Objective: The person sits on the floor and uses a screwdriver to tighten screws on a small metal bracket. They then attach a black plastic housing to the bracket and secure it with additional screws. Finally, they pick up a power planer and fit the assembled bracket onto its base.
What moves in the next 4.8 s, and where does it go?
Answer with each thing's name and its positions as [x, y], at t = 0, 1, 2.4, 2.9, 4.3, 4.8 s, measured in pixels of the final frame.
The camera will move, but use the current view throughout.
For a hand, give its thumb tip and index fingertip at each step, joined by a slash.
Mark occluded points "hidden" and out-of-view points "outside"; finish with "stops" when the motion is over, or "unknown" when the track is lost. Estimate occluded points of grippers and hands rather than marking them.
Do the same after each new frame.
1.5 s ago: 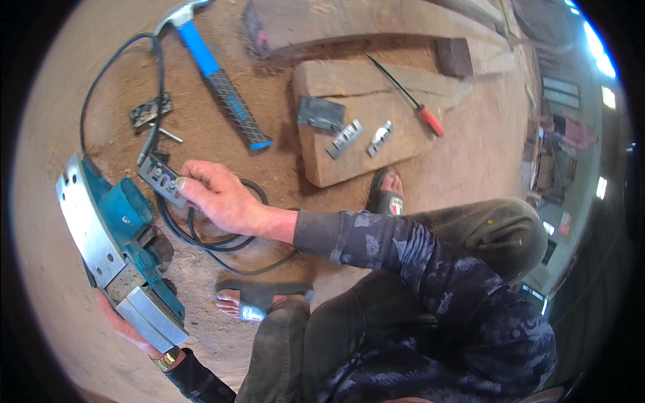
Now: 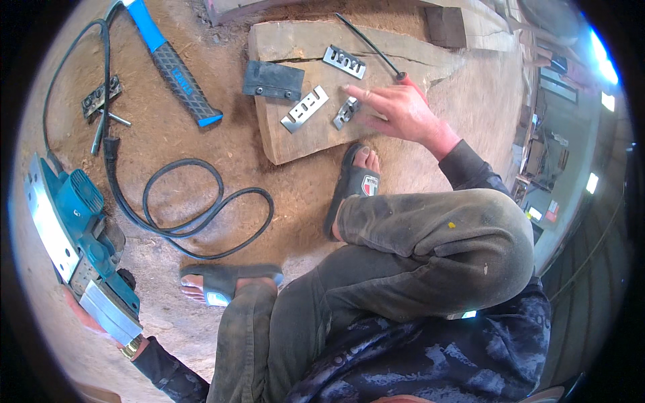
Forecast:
teal power planer with silver base: [81, 252] [107, 232] [92, 254] [88, 256] [90, 255] [93, 248]
curved slotted metal clamp plate: [347, 112] [360, 97] [81, 278] [78, 281] [78, 287] [91, 262]
left hand: [85, 290]/[65, 277] [89, 291]/[87, 271] [71, 274]/[66, 240] [69, 276]/[65, 241] [68, 272]/[65, 242] [68, 271]/[71, 243]
right hand: [366, 115]/[352, 85] [373, 106]/[372, 90] [101, 242]/[86, 246] [98, 243]/[81, 254] [98, 249]/[83, 257] [113, 231]/[116, 213]

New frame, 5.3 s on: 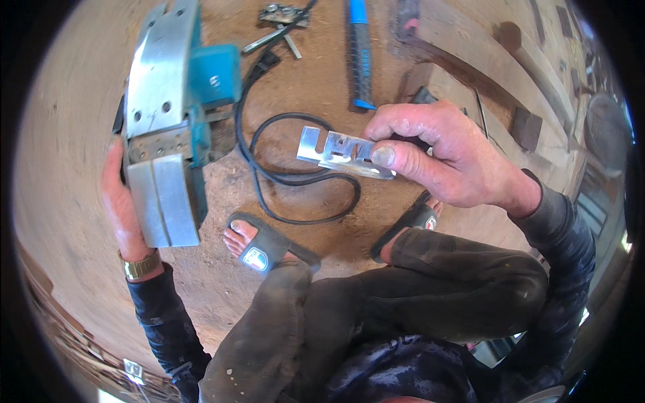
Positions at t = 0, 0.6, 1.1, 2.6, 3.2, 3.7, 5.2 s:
teal power planer with silver base: [169, 136] [155, 124] [194, 118] [220, 131] [207, 125] [201, 128] [235, 117]
curved slotted metal clamp plate: [346, 153] [472, 145] [449, 154] [456, 148] [456, 150] [452, 155] [459, 157]
left hand: [113, 151]/[134, 140] [106, 143]/[115, 131] [163, 131]/[128, 120] [199, 166]/[153, 135] [189, 163]/[141, 134] [186, 162]/[136, 137] [192, 142]/[144, 113]
right hand: [383, 156]/[374, 150] [471, 156]/[466, 152] [460, 163]/[461, 158] [444, 148]/[449, 132] [454, 163]/[458, 159] [460, 167]/[457, 162] [457, 138]/[464, 128]

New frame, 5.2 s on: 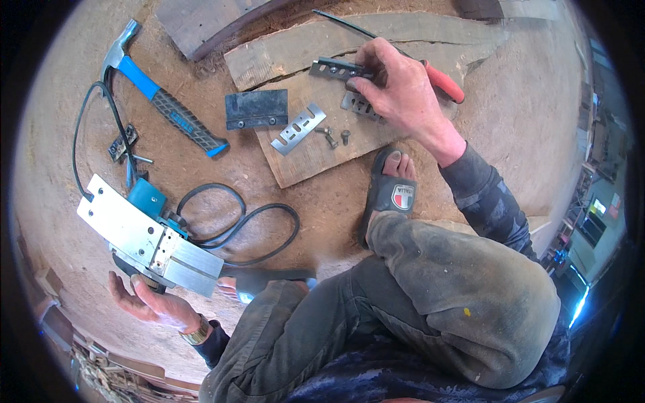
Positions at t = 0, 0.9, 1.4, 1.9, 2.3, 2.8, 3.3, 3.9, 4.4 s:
teal power planer with silver base: [149, 237] [152, 237] [158, 229] [145, 252] [151, 258] [153, 261] [154, 259] [142, 269] [142, 275]
slotted planer blade with bracket and two screws: [340, 70] [369, 97] [124, 260] [120, 252] [149, 271] [160, 265] [159, 264] [149, 266] [149, 274]
left hand: [130, 280]/[110, 275] [143, 273]/[123, 269] [160, 265]/[140, 246] [137, 280]/[142, 265] [149, 290]/[148, 264] [147, 287]/[143, 265] [148, 288]/[143, 266] [142, 289]/[138, 269] [146, 294]/[141, 275]
right hand: [355, 82]/[357, 62] [408, 89]/[388, 62] [90, 254]/[80, 229] [109, 256]/[96, 246] [128, 270]/[125, 251] [151, 258]/[142, 250] [150, 259]/[140, 242] [143, 261]/[131, 238] [144, 268]/[132, 251]

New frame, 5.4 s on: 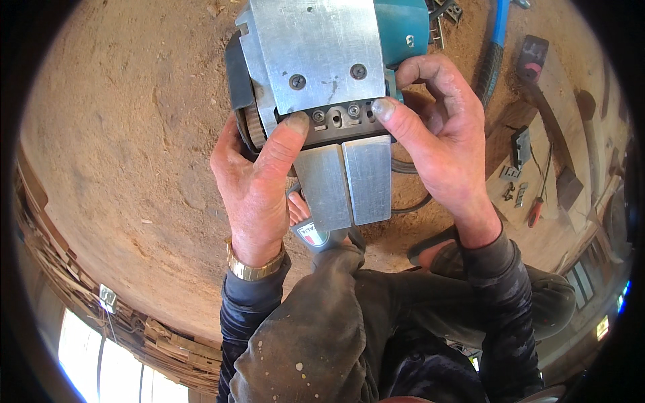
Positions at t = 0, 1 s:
teal power planer with silver base: [328, 106] [341, 102]
left hand: [295, 117]/[280, 96] [266, 130]/[279, 97]
right hand: [377, 108]/[393, 82] [393, 103]/[403, 78]

